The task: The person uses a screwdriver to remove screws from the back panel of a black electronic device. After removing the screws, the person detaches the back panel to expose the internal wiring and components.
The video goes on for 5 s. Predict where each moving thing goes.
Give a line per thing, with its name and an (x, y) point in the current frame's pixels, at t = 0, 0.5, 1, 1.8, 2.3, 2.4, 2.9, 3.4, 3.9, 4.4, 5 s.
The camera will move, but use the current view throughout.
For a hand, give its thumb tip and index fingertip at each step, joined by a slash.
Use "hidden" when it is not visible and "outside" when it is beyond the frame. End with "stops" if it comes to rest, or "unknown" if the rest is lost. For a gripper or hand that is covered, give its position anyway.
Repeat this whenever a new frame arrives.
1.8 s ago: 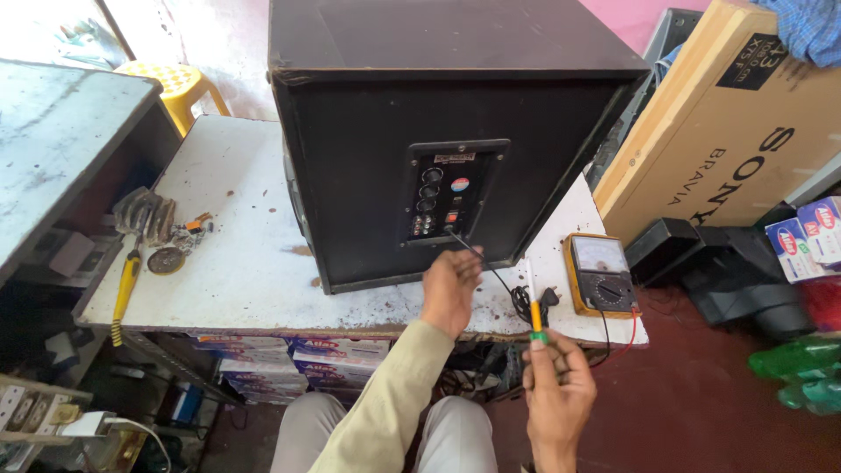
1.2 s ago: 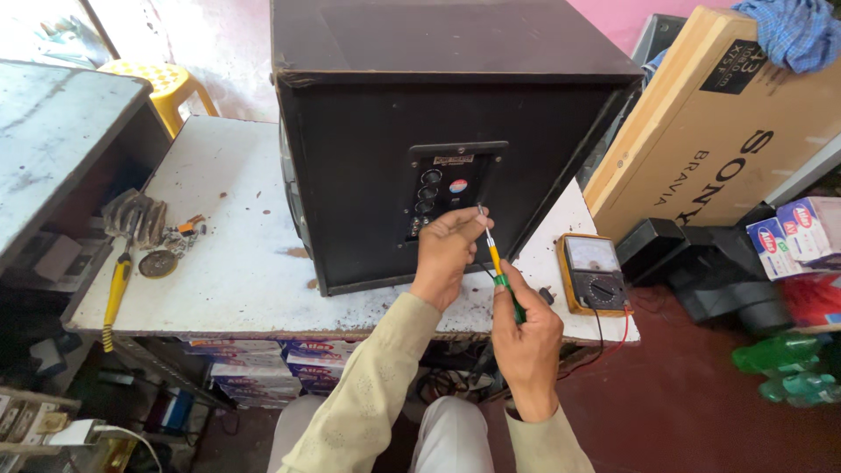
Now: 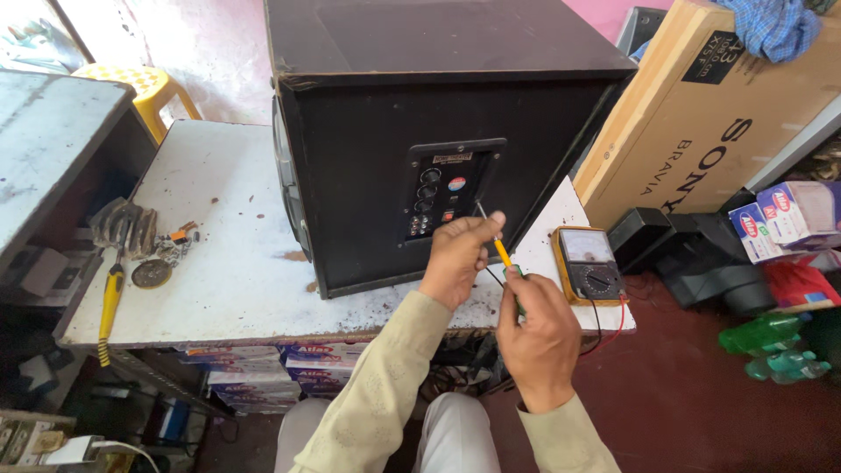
green and yellow screwdriver: (506, 259) (507, 260) (508, 268) (507, 270) (505, 270) (501, 270) (502, 271) (507, 272) (547, 282) (525, 238) (521, 233)
left hand: (493, 215)/(493, 227) (489, 217)/(501, 222) (482, 219)/(501, 223) (488, 216)/(489, 225) (487, 214)/(490, 229) (485, 214)/(491, 225) (486, 216)/(491, 219) (477, 207)/(482, 209) (479, 202)/(481, 207) (471, 203)/(487, 208) (480, 208)/(482, 213)
right hand: (504, 290)/(517, 275) (515, 292)/(527, 280) (510, 300)/(519, 289) (514, 300)/(522, 282) (499, 305)/(524, 273) (506, 304)/(515, 276) (513, 297)/(525, 277) (510, 295)/(532, 268) (553, 303)/(566, 285) (535, 262)/(534, 241) (531, 253)/(528, 234)

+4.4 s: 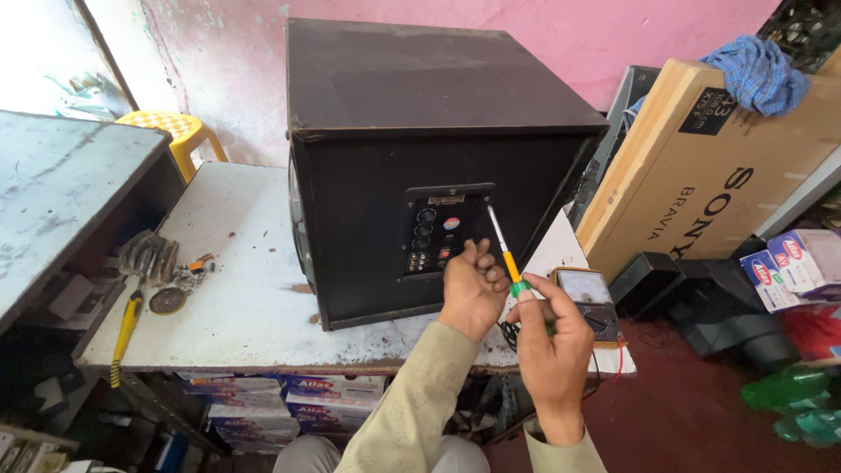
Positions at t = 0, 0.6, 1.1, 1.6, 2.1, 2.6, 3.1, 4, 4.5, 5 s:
green and yellow screwdriver: (515, 275) (511, 269) (511, 269) (511, 267) (524, 252) (522, 261) (524, 265) stops
left hand: (469, 241)/(484, 246) (478, 246)/(480, 250) (474, 240)/(478, 246) (473, 243)/(483, 247) (487, 246)/(494, 250) (488, 238)/(509, 249) (503, 216)/(510, 223) (497, 218)/(516, 225) (501, 219)/(509, 227) (510, 220)/(511, 232)
right hand: (524, 298)/(524, 278) (521, 289)/(519, 271) (523, 288)/(519, 272) (525, 285)/(515, 277) (535, 271)/(546, 259) (532, 276)/(523, 273) (531, 282)/(521, 275) (528, 295)/(536, 280) (575, 286)/(540, 282) (533, 307)/(546, 282)

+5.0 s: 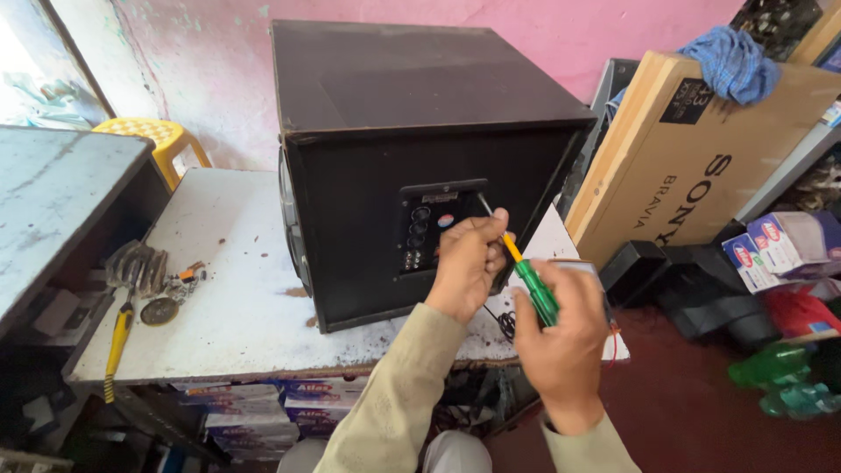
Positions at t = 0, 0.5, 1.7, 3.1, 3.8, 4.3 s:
green and yellow screwdriver: (519, 260) (513, 264) (536, 274) (479, 256) (492, 252) (490, 260)
left hand: (501, 212)/(502, 225) (499, 209)/(500, 221) (469, 239)/(485, 234) (447, 203)/(460, 198) (458, 202)/(469, 202) (467, 203)/(481, 209)
right hand: (527, 298)/(539, 273) (514, 298)/(533, 271) (550, 304)/(548, 275) (487, 266)/(476, 259) (486, 268)/(476, 266) (513, 270)/(502, 266)

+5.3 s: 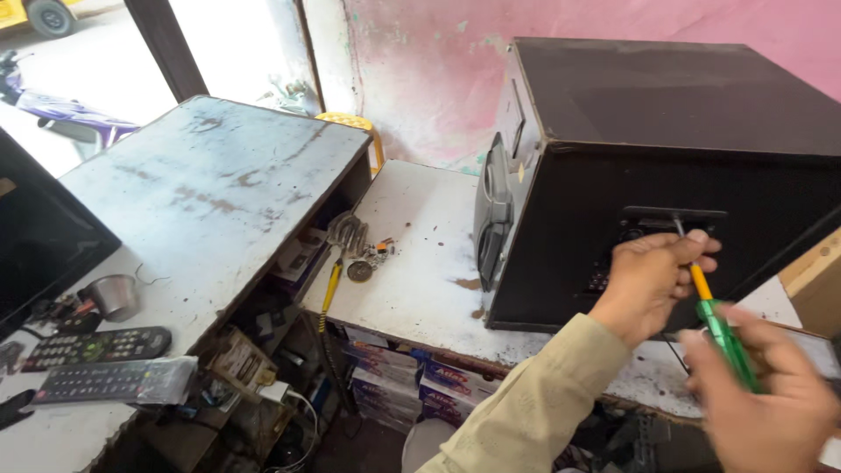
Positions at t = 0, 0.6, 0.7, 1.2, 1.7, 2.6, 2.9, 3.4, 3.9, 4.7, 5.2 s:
green and yellow screwdriver: (706, 300) (702, 309) (706, 307) (697, 310) (704, 311) (729, 314) (806, 374) (605, 381) (582, 363) (582, 354) (586, 364)
left hand: (697, 237)/(710, 248) (686, 241)/(688, 251) (685, 239)/(697, 246) (691, 246)/(702, 249) (682, 242)/(690, 248) (681, 216)/(685, 228) (692, 241)/(717, 255) (571, 328)/(588, 329) (568, 310)/(573, 308) (571, 313)/(575, 322) (572, 317)/(582, 320)
right hand: (721, 332)/(733, 316) (710, 351)/(718, 330) (726, 354)/(713, 334) (727, 350)/(714, 329) (730, 346)/(758, 317) (728, 347)/(750, 330) (830, 411)/(834, 388) (603, 409)/(606, 380) (583, 380)/(587, 352) (588, 375)/(593, 360) (589, 392)/(597, 373)

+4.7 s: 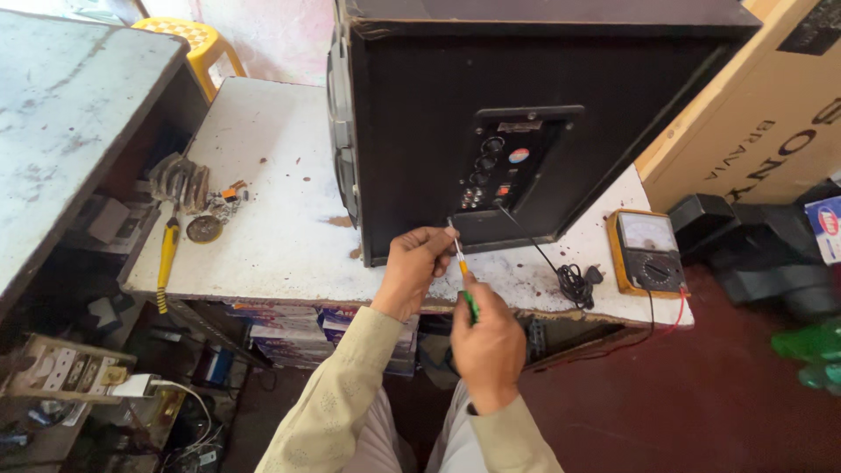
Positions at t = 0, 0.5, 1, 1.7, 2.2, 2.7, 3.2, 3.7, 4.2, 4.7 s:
green and yellow screwdriver: (464, 272) (469, 280) (466, 283) (473, 283) (472, 285) (468, 284) (517, 297) (483, 250) stops
left hand: (451, 232)/(456, 240) (452, 236)/(462, 237) (455, 239)/(468, 239) (460, 237)/(460, 251) (445, 236)/(463, 239) (450, 226)/(458, 226) (442, 233)/(458, 229) (463, 198)/(471, 191) stops
right hand: (469, 292)/(475, 275) (472, 308)/(479, 288) (468, 315)/(474, 299) (475, 312)/(490, 294) (476, 312)/(486, 295) (471, 306)/(472, 297) (531, 324)/(527, 307) (491, 277)/(490, 255) (485, 267)/(483, 258) (497, 255)/(478, 244)

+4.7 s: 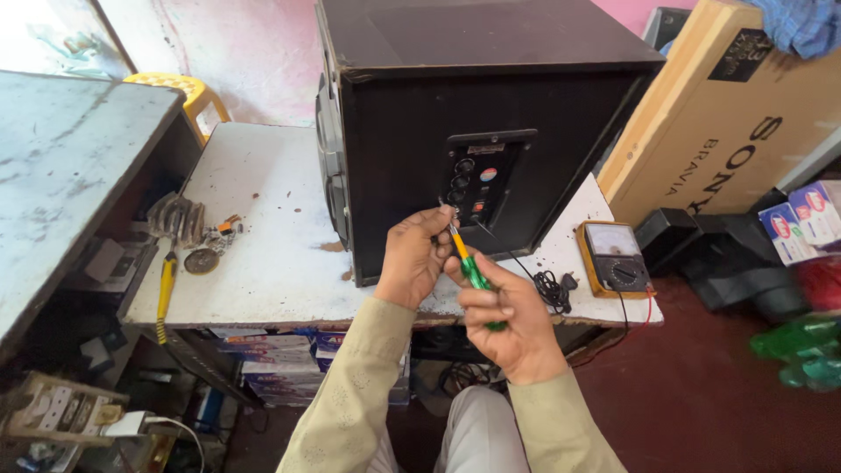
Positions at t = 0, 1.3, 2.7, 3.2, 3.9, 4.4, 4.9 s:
right hand: (477, 260)/(460, 253) (472, 274)/(466, 267) (469, 290)/(475, 275) (470, 288)/(479, 271) (484, 292)/(477, 272) (481, 291)/(480, 275) (471, 301)/(484, 275)

